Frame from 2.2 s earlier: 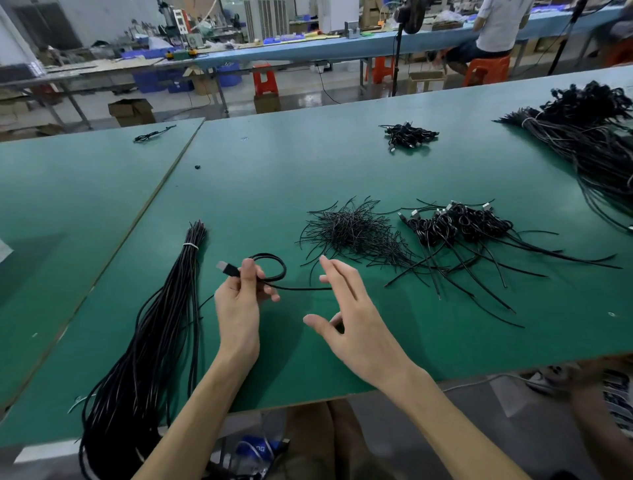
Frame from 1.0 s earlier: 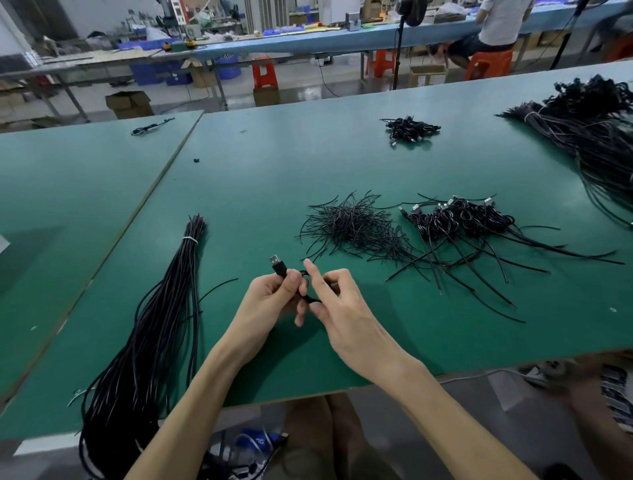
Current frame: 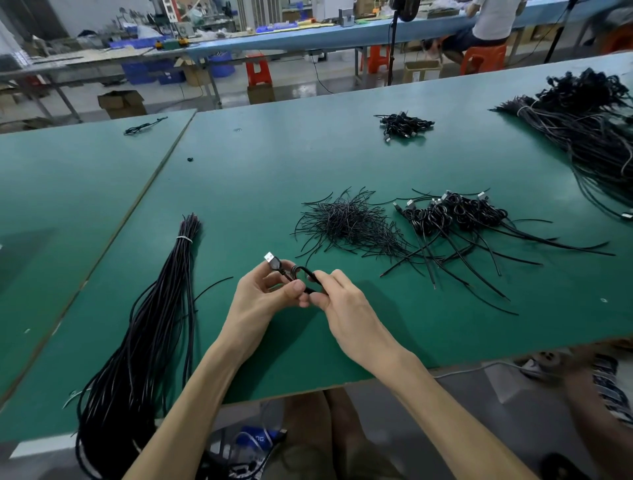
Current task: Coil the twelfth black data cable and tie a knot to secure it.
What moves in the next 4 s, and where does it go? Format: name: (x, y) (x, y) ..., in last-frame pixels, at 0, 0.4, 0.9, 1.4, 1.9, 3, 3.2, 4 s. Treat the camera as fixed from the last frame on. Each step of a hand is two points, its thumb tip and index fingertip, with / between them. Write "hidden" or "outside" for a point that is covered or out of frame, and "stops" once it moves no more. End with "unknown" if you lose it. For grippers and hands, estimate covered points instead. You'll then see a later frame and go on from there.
black USB data cable: (302, 278) (299, 280) (291, 280) (286, 278) (286, 278) (327, 256) stops
black twist tie: (308, 260) (308, 260) (308, 260) (308, 260) (308, 260) (308, 260) (311, 264) (323, 280)
left hand: (304, 280)/(296, 270) (311, 291)/(310, 275) (309, 286)/(304, 282) (304, 285)/(299, 280) (299, 281)/(298, 279) (297, 258)/(300, 256) (317, 266)/(305, 267) (312, 285)/(306, 291)
right hand: (314, 292)/(313, 270) (314, 295)/(308, 281) (308, 295)/(302, 294) (325, 307)/(307, 258) (315, 304)/(305, 271) (341, 264)/(334, 284) stops

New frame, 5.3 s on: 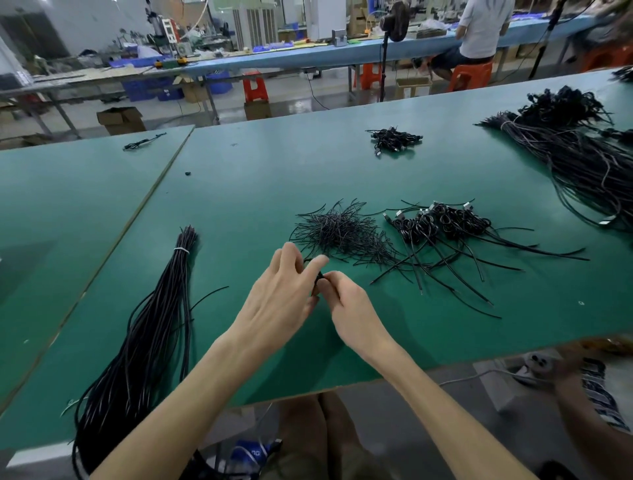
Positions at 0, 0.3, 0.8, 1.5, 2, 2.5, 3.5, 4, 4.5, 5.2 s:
black USB data cable: (318, 276) hidden hidden hidden (312, 268) (318, 272) (313, 276) (310, 275) (300, 275) (310, 271)
left hand: (311, 297)/(322, 256) (306, 296)/(307, 278) (297, 285)/(302, 284) (289, 285)/(307, 298) (317, 286)/(320, 280) (323, 286)/(322, 282) (320, 279)/(324, 298) (315, 280)/(318, 305) (304, 280)/(306, 304) (310, 281)/(316, 292)
right hand: (322, 279)/(315, 295) (318, 286)/(315, 299) (321, 295)/(321, 305) (322, 288)/(322, 305) (328, 276)/(313, 286) (330, 278)/(320, 271) (329, 279)/(318, 271) (326, 277)/(315, 281) (319, 293)/(312, 272) (317, 285)/(308, 280)

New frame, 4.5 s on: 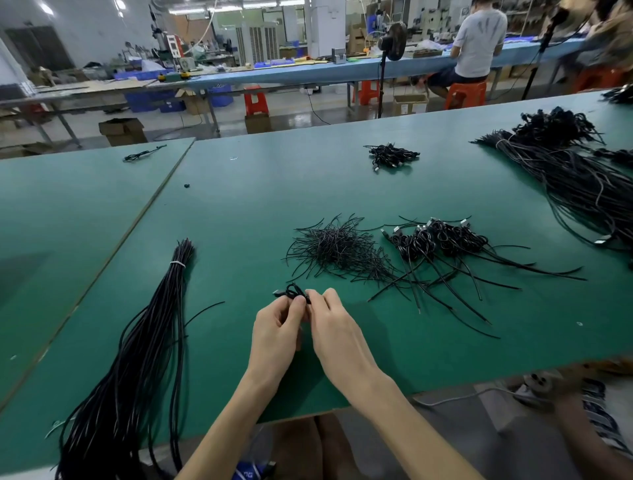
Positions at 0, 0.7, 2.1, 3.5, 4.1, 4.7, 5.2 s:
black USB data cable: (296, 292) (306, 289) (314, 293) (317, 290) (319, 291) (319, 282) (321, 289)
left hand: (300, 297)/(301, 323) (306, 299)/(311, 310) (311, 305)/(317, 303) (312, 305)/(308, 301) (323, 309)/(319, 309) (305, 307)/(317, 307) (315, 295)/(320, 316)
right hand: (315, 311)/(308, 290) (313, 303)/(304, 298) (322, 298)/(319, 292) (327, 294)/(322, 292) (328, 293)/(323, 293) (328, 289)/(322, 302) (330, 291)/(326, 298)

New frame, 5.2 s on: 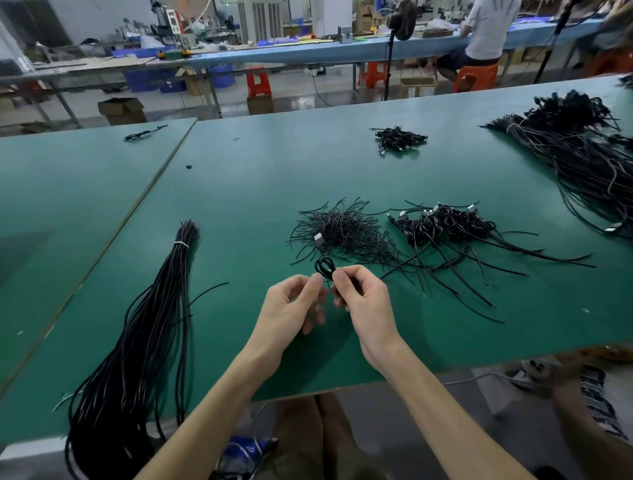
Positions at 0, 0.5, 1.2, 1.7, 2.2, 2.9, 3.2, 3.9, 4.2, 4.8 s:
black USB data cable: (326, 269) (321, 274) (321, 270) (324, 274) (311, 279) (324, 274) stops
left hand: (320, 275)/(325, 296) (330, 287)/(332, 290) (316, 285)/(313, 287) (323, 283)/(326, 294) (318, 292)/(312, 298) (317, 283)/(321, 292) (326, 291)/(325, 303) (317, 290)/(312, 297) (319, 281)/(320, 303) (323, 288)/(315, 298)
right hand: (335, 272)/(331, 279) (331, 274)/(329, 283) (331, 272)/(327, 285) (333, 275)/(328, 283) (321, 279)/(320, 290) (335, 275)/(330, 287) (327, 278)/(326, 289) (330, 272)/(329, 290) (331, 272)/(330, 290) (330, 274)/(330, 298)

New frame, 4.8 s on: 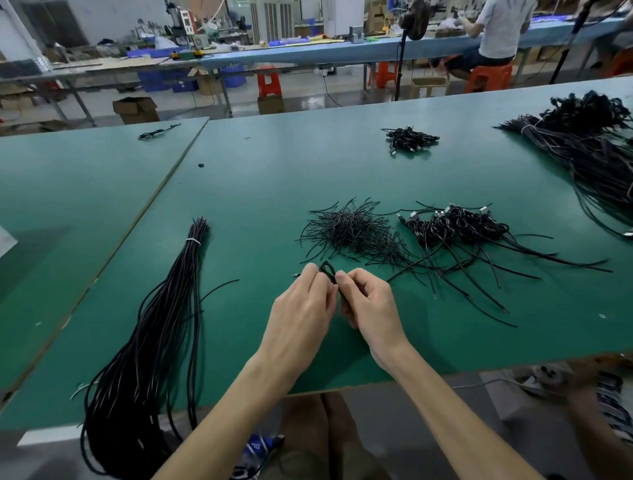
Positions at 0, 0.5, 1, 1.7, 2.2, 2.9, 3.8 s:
left hand: (332, 286)/(324, 296) (332, 284)/(324, 290) (340, 288)/(337, 297) (334, 286)/(330, 284) (327, 287)/(329, 287) (315, 277)/(316, 289) (322, 274)/(328, 283)
right hand: (339, 273)/(339, 297) (342, 271)/(334, 289) (338, 274)/(330, 277) (336, 273)/(334, 278) (334, 272)/(335, 283) (331, 276)/(334, 294) (333, 276)/(324, 299)

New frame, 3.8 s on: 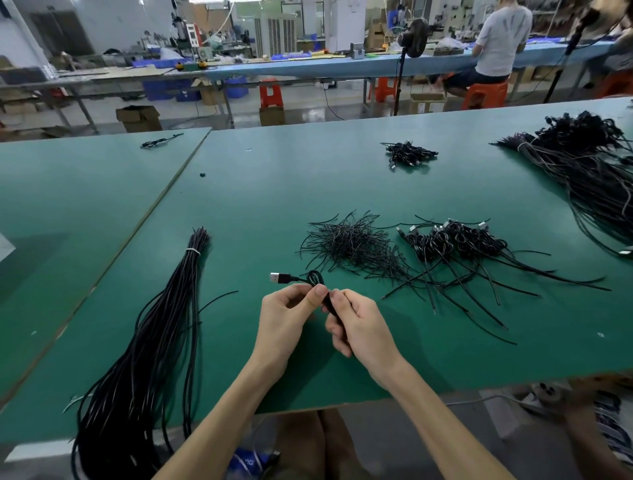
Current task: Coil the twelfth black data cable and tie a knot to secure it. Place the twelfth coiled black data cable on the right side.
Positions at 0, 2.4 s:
black USB data cable: (318, 286) (431, 239)
left hand: (323, 288)/(328, 297) (410, 244)/(418, 239)
right hand: (333, 290)/(325, 313) (323, 317)/(323, 326)

